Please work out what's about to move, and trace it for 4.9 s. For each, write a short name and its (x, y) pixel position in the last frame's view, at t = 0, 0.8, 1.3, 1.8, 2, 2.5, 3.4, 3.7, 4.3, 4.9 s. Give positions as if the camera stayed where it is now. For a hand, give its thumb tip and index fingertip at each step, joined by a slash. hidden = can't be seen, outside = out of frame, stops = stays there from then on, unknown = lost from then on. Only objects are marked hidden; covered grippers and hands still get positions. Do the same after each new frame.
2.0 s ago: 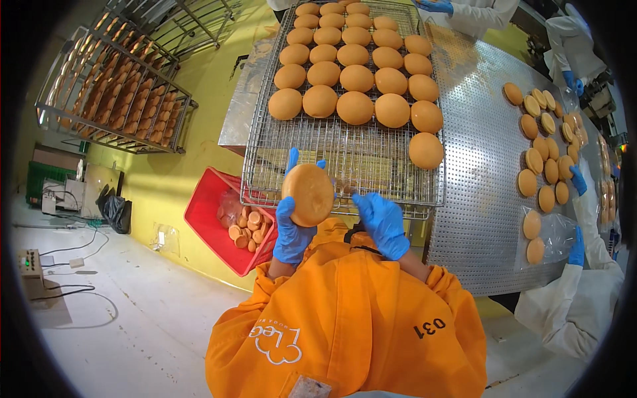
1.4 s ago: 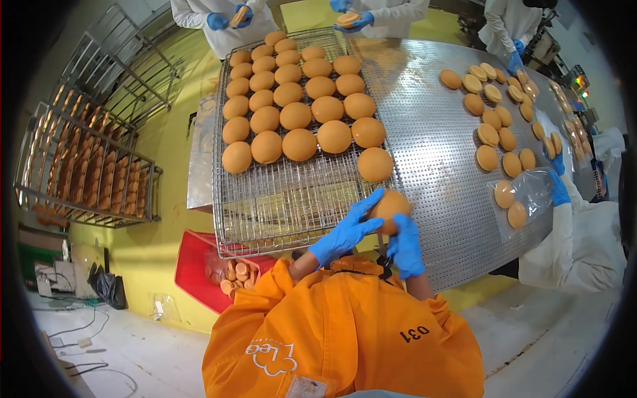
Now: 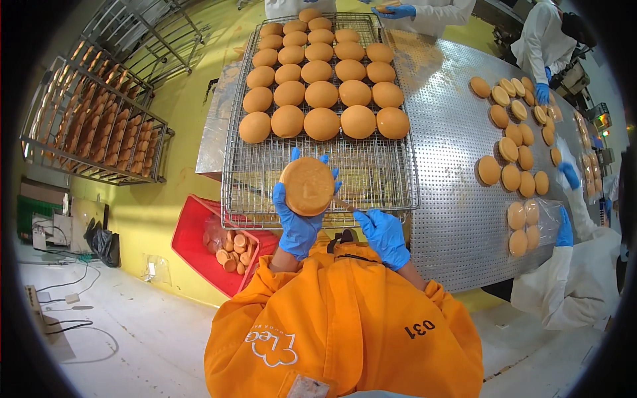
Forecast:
black-handled knife: (354, 210) (374, 203) (379, 214) (385, 212) (388, 206) (386, 213) (389, 208) (372, 212) (365, 217) (385, 235)
round golden bun: (307, 186) (341, 205) (336, 210) (333, 215) (331, 217) (327, 215) (331, 216) (333, 217) (325, 220) (364, 193)
left hand: (277, 183)/(298, 154) (342, 226)/(336, 168) (341, 233)/(341, 180) (345, 241)/(343, 184) (342, 244)/(341, 185) (340, 242)/(340, 184) (342, 243)/(343, 187) (353, 247)/(320, 180) (316, 230)/(323, 174) (345, 215)/(344, 179)
right hand: (358, 212)/(369, 219) (381, 199)/(378, 177) (374, 217)/(380, 204) (379, 217)/(386, 211) (380, 215)/(387, 209) (379, 217)/(389, 214) (381, 211)/(392, 209) (372, 216)/(377, 212) (349, 218)/(357, 218) (357, 209)/(369, 185)

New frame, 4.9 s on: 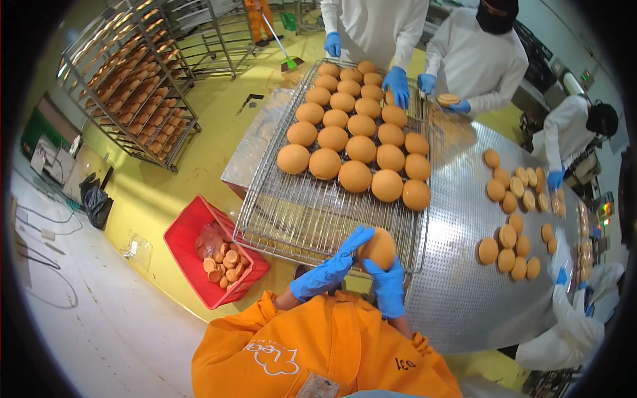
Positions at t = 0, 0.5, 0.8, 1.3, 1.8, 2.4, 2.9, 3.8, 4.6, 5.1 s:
black-handled knife: (386, 289) (391, 301) (362, 265) (279, 218) (285, 216) (274, 226) (281, 237) (302, 213) (392, 274) (297, 230)
round golden bun: (378, 249) (480, 205) stops
round golden bun: (293, 159) (296, 158) (286, 169) (227, 204) (230, 214) (249, 225) (265, 239) (262, 243) (483, 225) (483, 225)
round golden bun: (324, 164) (324, 164) (324, 164) (324, 164) (324, 164) (324, 164) (324, 164) (324, 164) (327, 162) (271, 203)
left hand: (359, 264)/(365, 233) (305, 182)/(290, 144) (285, 174)/(289, 155) (215, 209)/(225, 186) (210, 212)/(232, 191) (248, 229)/(230, 192) (255, 254)/(254, 198) (265, 257)/(254, 200) (336, 180)/(332, 143) (249, 206)/(277, 178)
right hand: (369, 262)/(382, 242) (417, 274)/(397, 269) (372, 251)/(348, 256) (274, 231)/(288, 238) (281, 226)/(299, 236) (264, 232)/(281, 235) (272, 230)/(290, 233) (300, 223)/(309, 226) (415, 246)/(404, 239) (303, 227)/(307, 233)

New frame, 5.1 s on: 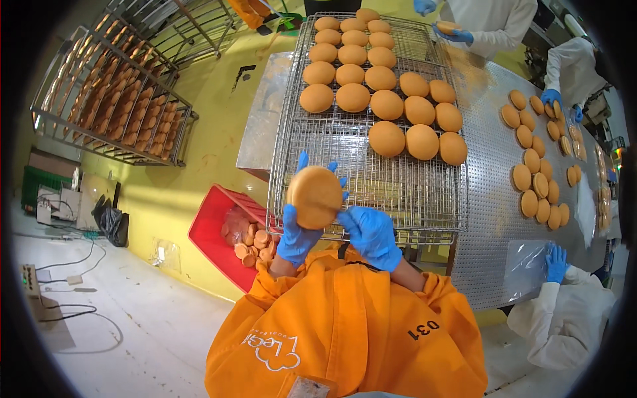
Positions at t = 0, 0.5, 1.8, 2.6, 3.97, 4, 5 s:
black-handled knife: (342, 212) (334, 217) (452, 237) (381, 191) (413, 207) (406, 210) (452, 237)
round golden bun: (316, 197) (306, 214) (499, 189) (522, 193) hidden hidden hidden
round golden bun: (386, 138) (386, 138) (391, 139) (347, 189) (374, 188) (376, 189) (534, 159)
round golden bun: (422, 141) (422, 141) (422, 141) (422, 141) (422, 141) (422, 141) (416, 170)
left hand: (288, 205)/(308, 158) (309, 232)/(295, 176) (400, 163)/(390, 116) (329, 189)/(331, 157) (355, 177)/(375, 164) (360, 177)/(376, 163) (384, 155)/(417, 150)
right hand: (351, 209)/(354, 213) (329, 218)/(343, 224) (480, 206)/(466, 197) (377, 207)/(383, 211) (416, 202)/(421, 207) (416, 205)/(422, 210) (470, 195)/(445, 201)

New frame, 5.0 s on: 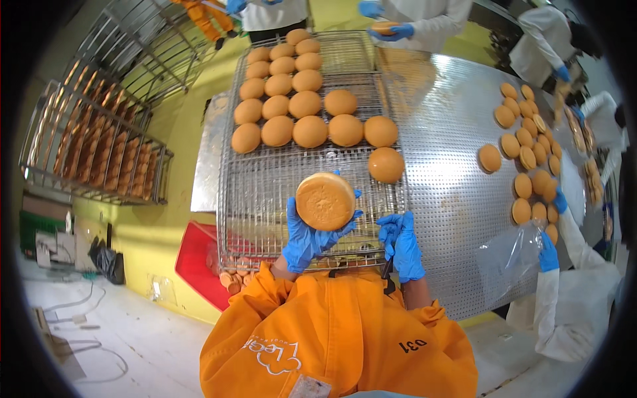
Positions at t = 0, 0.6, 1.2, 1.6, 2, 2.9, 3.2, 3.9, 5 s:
black-handled knife: (390, 259) (288, 220) (270, 255) (276, 227) (308, 230) (372, 216) (310, 232) (294, 221) (283, 214)
round golden bun: (325, 201) (240, 241) (245, 236) (243, 239) (281, 236) (497, 178) stops
round golden bun: (386, 165) (386, 165) (386, 165) (386, 165) (386, 165) (343, 201) (294, 225) (264, 224) (482, 182)
round golden bun: (246, 137) (246, 137) (246, 137) (246, 137) (246, 137) (246, 137) (246, 137) (246, 137) (246, 217)
left hand: (291, 192)/(334, 177) (218, 246)/(234, 206) (222, 231)/(245, 203) (245, 251)/(234, 207) (280, 250)/(280, 203) (314, 178)/(357, 170) (272, 228)/(290, 189) (241, 227)/(250, 201) (214, 213)/(244, 185)
right hand: (406, 212)/(381, 222) (281, 235)/(298, 240) (266, 254)/(286, 257) (270, 237)/(284, 242) (298, 239)/(309, 226) (372, 224)/(373, 225) (304, 232)/(316, 236) (286, 230)/(297, 224) (271, 217)/(278, 214)

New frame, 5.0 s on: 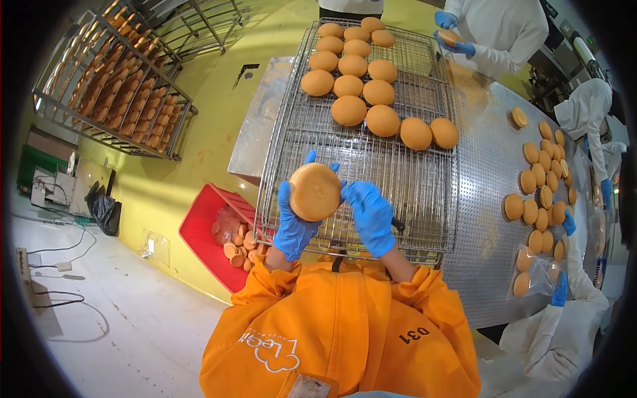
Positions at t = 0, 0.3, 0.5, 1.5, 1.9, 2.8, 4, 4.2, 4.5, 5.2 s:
black-handled knife: (356, 197) (340, 201) (344, 206) (406, 218) (419, 223) (442, 224) (391, 210) (363, 191) (342, 205) (386, 229)
round golden bun: (315, 192) (308, 201) (310, 203) (391, 195) (401, 198) (408, 193) (508, 225) stops
round golden bun: (348, 110) (348, 110) (348, 110) (348, 110) (348, 110) (348, 110) (350, 179) (329, 201) (315, 211) (377, 210)
left hand: (282, 180)/(314, 157) (281, 191)/(304, 169) (284, 192)/(307, 169) (372, 178)/(387, 170) (384, 181)/(394, 170) (373, 181)/(389, 159) (311, 163)/(355, 150) (301, 185)/(329, 169) (291, 192)/(319, 184) (367, 195)/(378, 191)
right hand: (343, 197)/(349, 196) (326, 208)/(331, 205) (338, 214)/(343, 213) (402, 216)/(411, 228) (413, 219)/(423, 230) (434, 209)/(436, 218) (392, 220)/(390, 226) (355, 210)/(364, 217) (335, 216)/(353, 224) (388, 217)/(397, 208)

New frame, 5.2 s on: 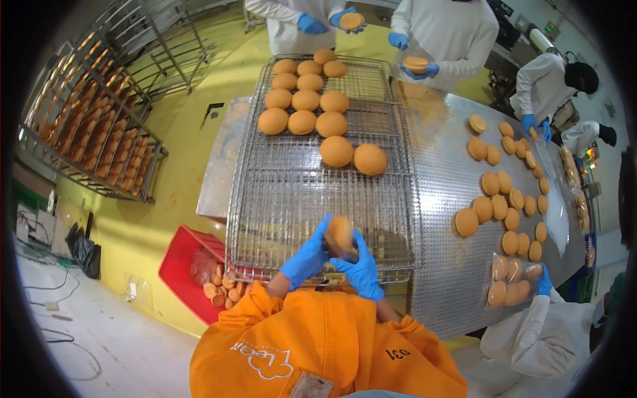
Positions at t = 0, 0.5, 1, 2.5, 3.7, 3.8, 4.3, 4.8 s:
black-handled knife: (350, 255) (425, 239) (357, 226) (409, 265) (316, 241) (311, 245) (308, 235) (334, 228)
round golden bun: (340, 237) (461, 138) stops
round golden bun: (370, 159) (375, 166) (333, 213) (463, 200) stops
round golden bun: (336, 151) (336, 151) (336, 151) (340, 149) (295, 245) (292, 241) (276, 236) (304, 239)
left hand: (326, 224)/(338, 219) (387, 185)/(385, 152) (310, 203)/(328, 184) (360, 164)/(348, 134) (275, 227)/(299, 221) (270, 227)/(291, 214) (260, 248)/(264, 205) (283, 227)/(302, 210)
right hand: (350, 243)/(359, 233) (433, 225)/(414, 226) (359, 230)/(364, 239) (425, 236)/(417, 231) (305, 248)/(321, 251) (303, 249)/(318, 254) (302, 244)/(314, 250) (332, 234)/(345, 243)

